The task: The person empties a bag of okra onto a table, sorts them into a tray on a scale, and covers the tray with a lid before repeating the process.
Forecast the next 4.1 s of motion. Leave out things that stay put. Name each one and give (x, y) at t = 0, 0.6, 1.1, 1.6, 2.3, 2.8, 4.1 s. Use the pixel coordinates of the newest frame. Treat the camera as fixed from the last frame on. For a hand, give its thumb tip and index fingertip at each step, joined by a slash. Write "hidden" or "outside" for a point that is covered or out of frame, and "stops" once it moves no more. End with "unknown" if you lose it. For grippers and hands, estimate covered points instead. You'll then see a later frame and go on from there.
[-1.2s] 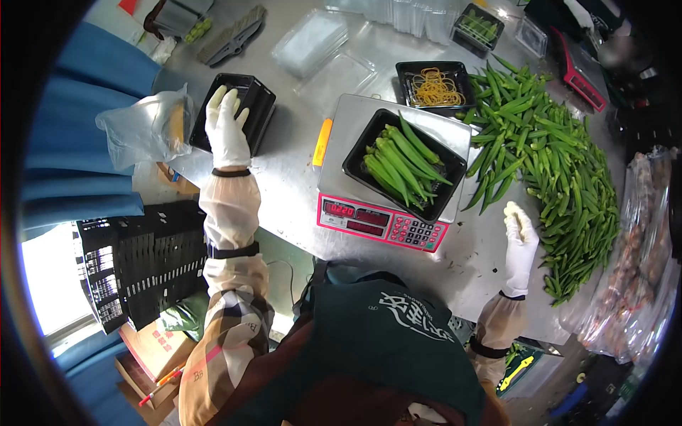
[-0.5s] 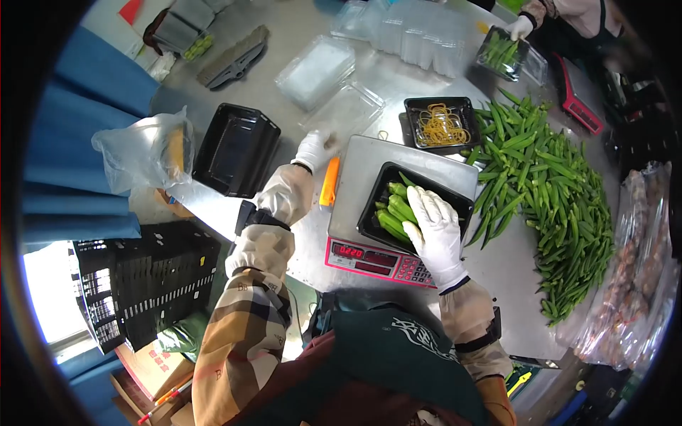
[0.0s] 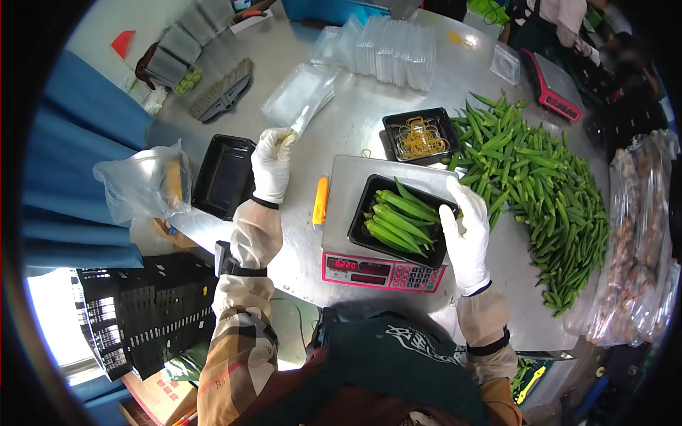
clear plastic lid: (317, 103) (314, 190) (305, 218) (364, 181) (396, 64) (407, 210) (406, 223)
clear plastic lid: (317, 105) (310, 192) (300, 221) (354, 185) (413, 150) (295, 146) (295, 146)
left hand: (297, 143)/(293, 137) (271, 152)/(281, 125) (241, 156)/(277, 147) (319, 123)/(318, 121) (378, 121)/(382, 108) (348, 127)/(330, 100) (368, 199)/(374, 174)
right hand: (442, 209)/(451, 182) (350, 177)/(346, 173) (320, 213)/(301, 216) (390, 149)/(391, 148) (450, 91)/(441, 92) (472, 201)/(456, 205) (456, 214)/(454, 201)

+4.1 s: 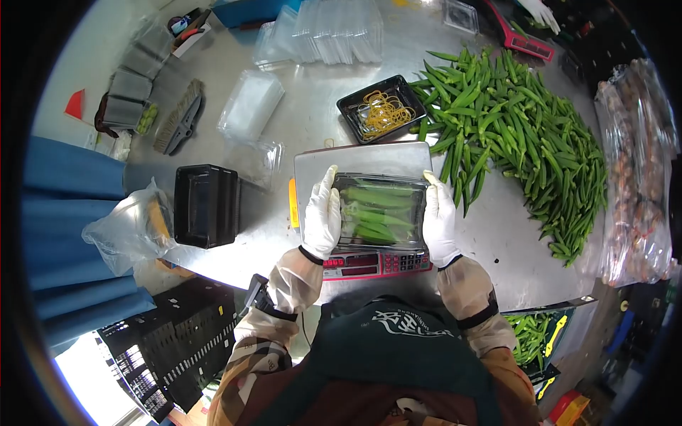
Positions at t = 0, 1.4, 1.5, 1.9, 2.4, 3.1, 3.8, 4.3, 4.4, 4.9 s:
black tray of okra: (380, 212) (378, 211) (338, 187) (282, 157) (319, 143) (362, 183) (400, 252) (398, 138) (410, 88) (414, 26)
clear plastic lid: (380, 210) (376, 208) (335, 188) (279, 165) (314, 145) (355, 178) (397, 250) (397, 137) (409, 86) (415, 23)
left hand: (334, 195)/(333, 169) (349, 242)/(358, 224) (319, 222)/(333, 208) (264, 188)/(280, 167) (300, 173)/(316, 151) (341, 234)/(365, 197) (398, 273)/(400, 213) (401, 127)/(406, 130) (417, 70)/(419, 78) (218, 141)/(201, 129)
right hand: (432, 189)/(427, 175) (427, 138)/(416, 140) (406, 109)/(403, 111) (391, 99)/(392, 103) (357, 135)/(350, 129) (415, 200)/(409, 193) (509, 214)/(468, 198) (509, 220)/(510, 195) (520, 207)/(520, 188) (494, 240)/(488, 231)

